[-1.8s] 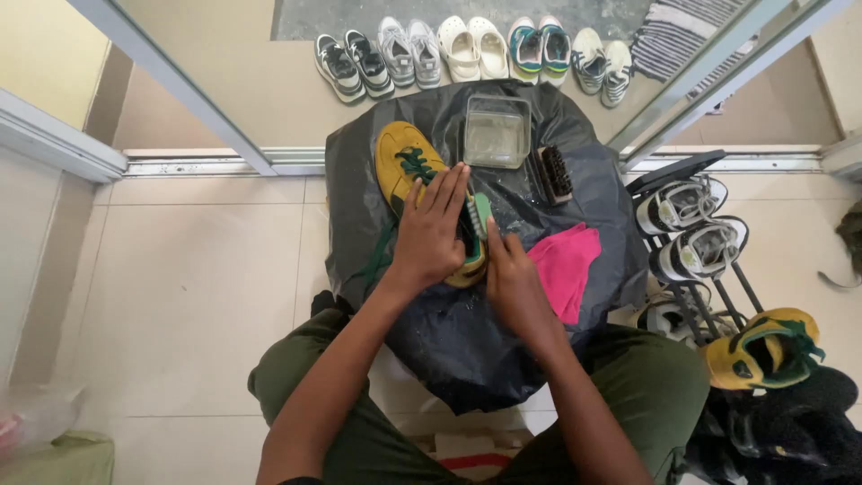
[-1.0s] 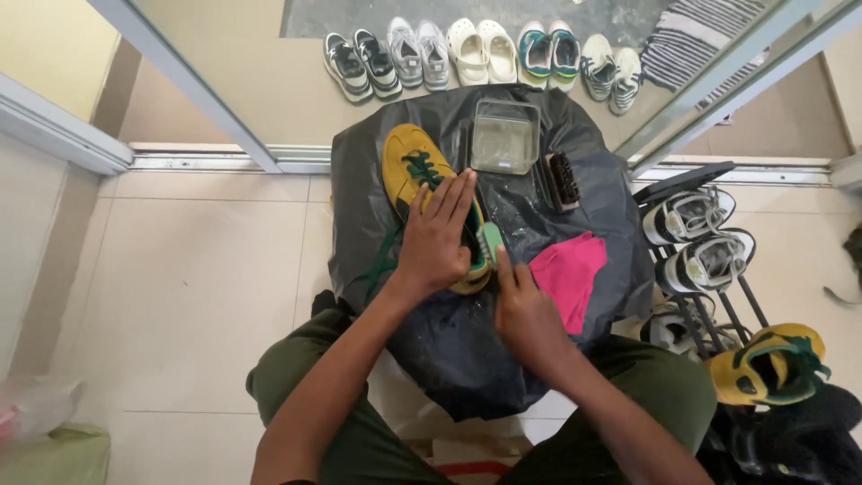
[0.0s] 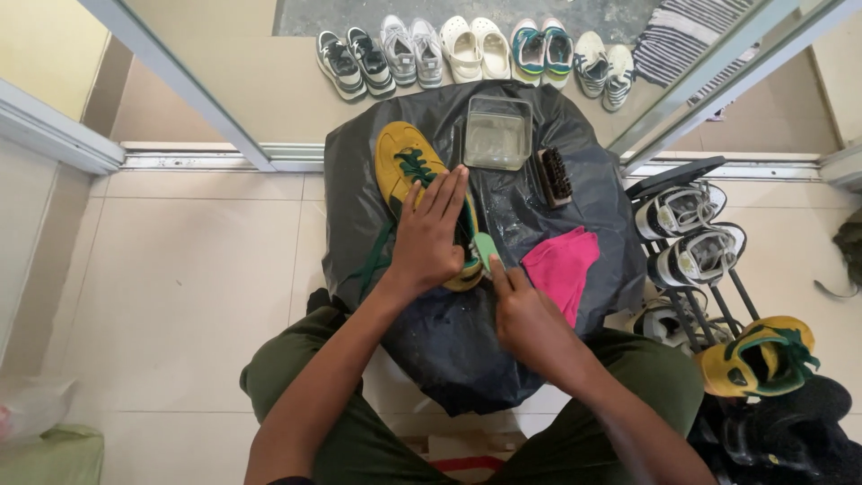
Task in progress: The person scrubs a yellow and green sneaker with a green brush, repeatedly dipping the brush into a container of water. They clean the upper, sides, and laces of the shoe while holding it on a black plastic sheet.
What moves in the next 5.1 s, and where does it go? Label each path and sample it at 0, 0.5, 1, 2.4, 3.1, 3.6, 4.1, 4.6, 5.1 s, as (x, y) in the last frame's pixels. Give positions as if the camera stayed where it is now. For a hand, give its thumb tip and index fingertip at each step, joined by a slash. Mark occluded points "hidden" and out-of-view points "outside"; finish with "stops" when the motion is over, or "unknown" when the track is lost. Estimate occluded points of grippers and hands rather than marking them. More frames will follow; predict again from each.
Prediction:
green scrub brush: (488, 253) (486, 250) (480, 225) (480, 212) (482, 246) (483, 224) (487, 253) (480, 221) (485, 246)
left hand: (449, 246)/(471, 170) (447, 249)/(469, 171) (446, 247)/(467, 171) (449, 252)/(468, 174) (448, 255)/(469, 174) (449, 254)/(470, 174) (472, 222)/(470, 177) stops
right hand: (510, 304)/(494, 260) (509, 301)/(494, 255) (495, 275)/(487, 229) (495, 266)/(488, 216) (504, 294)/(492, 247) (498, 277)/(489, 228) (502, 285)/(496, 259) (484, 254)/(483, 235) (496, 278)/(489, 258)

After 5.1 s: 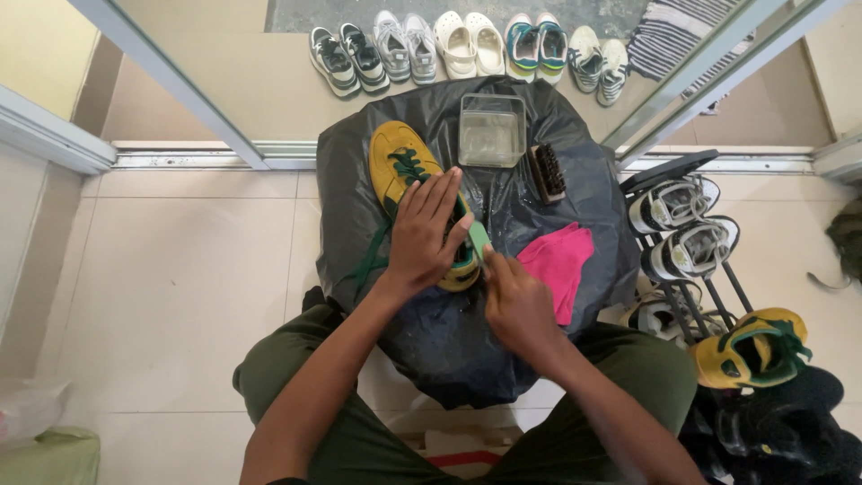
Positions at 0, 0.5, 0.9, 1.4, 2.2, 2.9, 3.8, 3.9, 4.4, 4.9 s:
green scrub brush: (480, 241) (477, 216) (484, 252) (471, 207) (469, 199) (473, 221) (472, 219) (471, 208) (485, 254) (472, 204)
left hand: (471, 218)/(462, 172) (478, 225)/(458, 170) (474, 223)/(460, 172) (476, 222)/(458, 171) (476, 223)/(458, 170) (479, 226)/(467, 170) (480, 229)/(469, 173) (479, 228)/(471, 173) (476, 224)/(467, 170) (481, 233)/(471, 172)
right hand: (490, 273)/(483, 253) (488, 251)/(479, 237) (496, 284)/(489, 270) (481, 245)/(472, 226) (481, 236)/(473, 213) (488, 258)/(482, 241) (486, 258)/(478, 237) (480, 242)/(475, 216) (503, 289)/(490, 266) (483, 240)/(474, 209)

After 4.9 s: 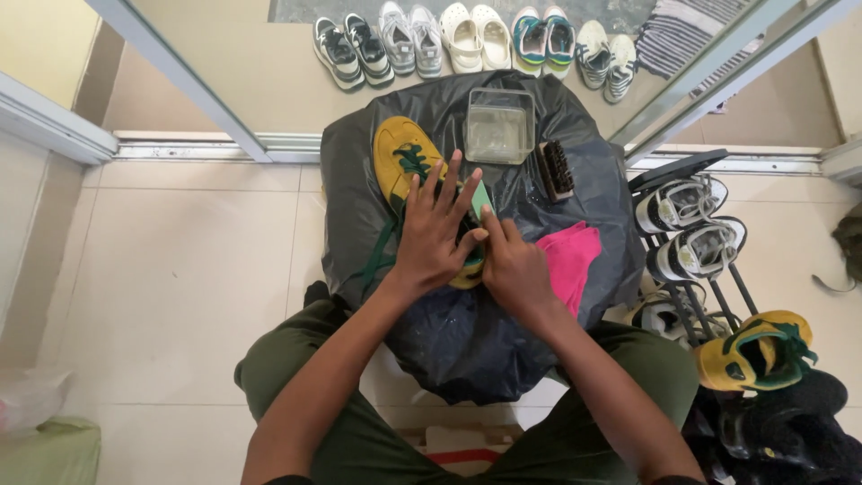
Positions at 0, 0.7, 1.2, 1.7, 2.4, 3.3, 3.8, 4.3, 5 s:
green scrub brush: (481, 202) (481, 218) (490, 254) (479, 200) (482, 212) (481, 205) (496, 250) (478, 205) (477, 198)
right hand: (491, 239)/(483, 208) (495, 261)/(487, 228) (507, 290)/(497, 270) (489, 235)/(482, 210) (493, 251)/(485, 224) (492, 249)/(487, 214) (513, 293)/(503, 265) (490, 250)/(483, 214) (489, 240)/(482, 205)

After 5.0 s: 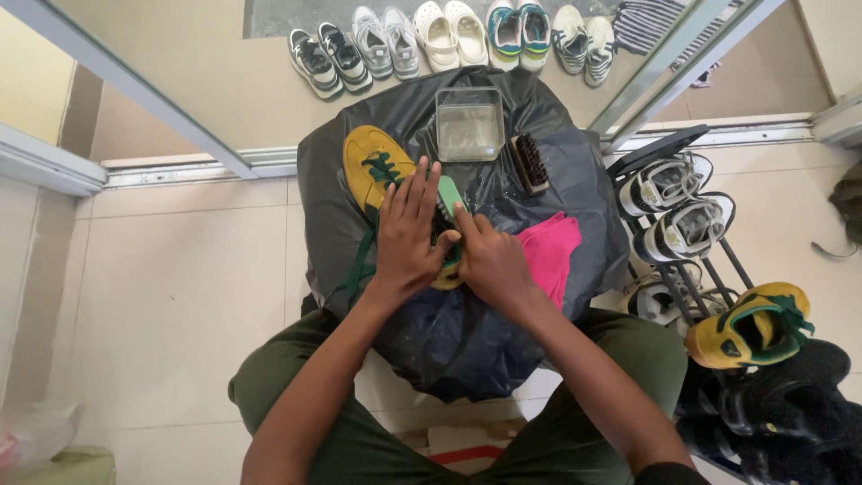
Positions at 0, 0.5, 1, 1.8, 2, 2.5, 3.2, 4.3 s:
green scrub brush: (451, 198) (460, 222) (469, 236) (466, 229) (474, 257) (461, 213) (458, 219) (459, 221)
right hand: (467, 239)/(456, 205) (477, 268)/(465, 233) (486, 272)/(471, 247) (484, 263)/(472, 247) (495, 291)/(479, 274) (473, 245)/(465, 223) (478, 263)/(464, 232) (476, 253)/(469, 239)

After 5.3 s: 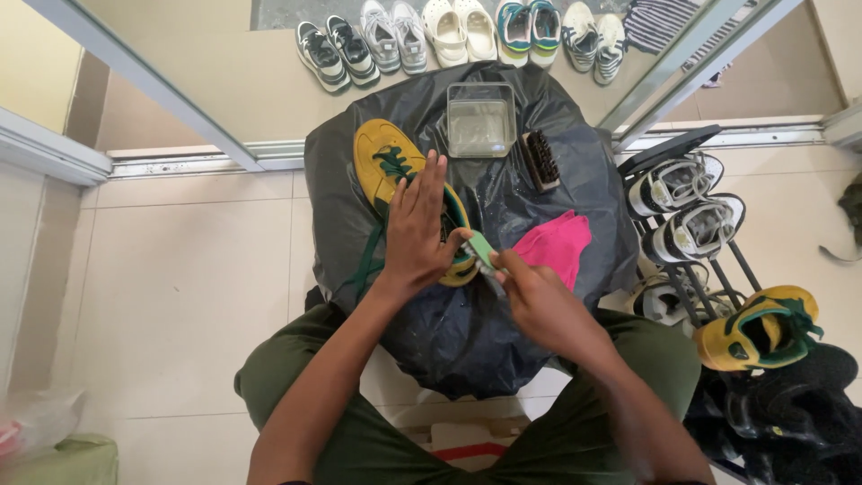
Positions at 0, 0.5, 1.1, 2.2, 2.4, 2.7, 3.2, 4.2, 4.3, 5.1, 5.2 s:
green scrub brush: (482, 251) (466, 207) (493, 112) (504, 122) (509, 158) (500, 214) (490, 216) (485, 218) (488, 235) (490, 245) (487, 235)
right hand: (504, 278)/(495, 276) (487, 241)/(475, 218) (514, 143)/(503, 119) (529, 140)/(514, 130) (535, 183)/(520, 152) (519, 229)/(510, 209) (497, 228)/(503, 215) (494, 230)/(501, 219) (499, 243)/(505, 234) (505, 248)/(505, 241) (503, 238)/(504, 232)

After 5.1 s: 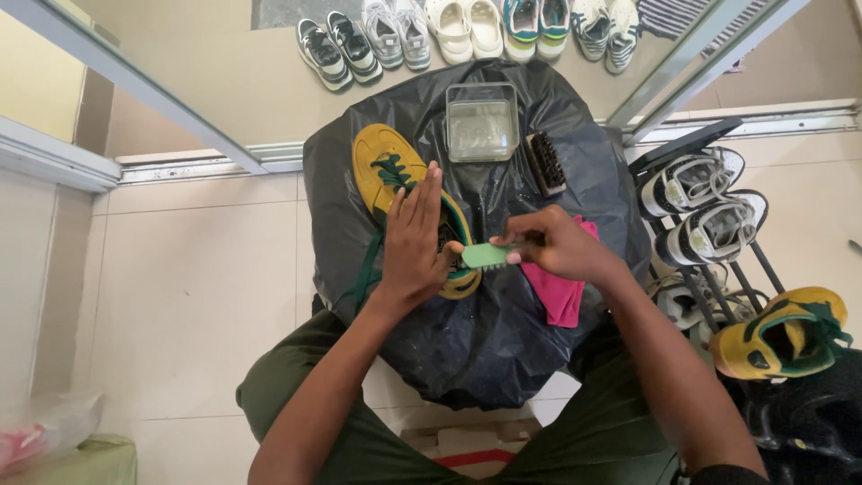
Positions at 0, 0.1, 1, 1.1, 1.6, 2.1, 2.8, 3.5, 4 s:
green scrub brush: (492, 255) (489, 245) (495, 258) (495, 252) (478, 214) (490, 250) (481, 226) (471, 203) (491, 258)
left hand: (470, 254)/(440, 171) (471, 257)/(441, 171) (477, 264)/(436, 172) (477, 264)/(436, 172) (481, 265)/(436, 171) (474, 256)/(441, 173) (476, 261)/(437, 172) (479, 267)/(439, 170) (483, 268)/(438, 172)
right hand: (507, 258)/(507, 251) (505, 248)/(506, 242) (510, 261)/(506, 256) (510, 255)/(505, 245) (495, 215)/(493, 216) (505, 253)/(505, 251) (508, 228)/(500, 227) (492, 199)/(489, 202) (510, 259)/(509, 260)

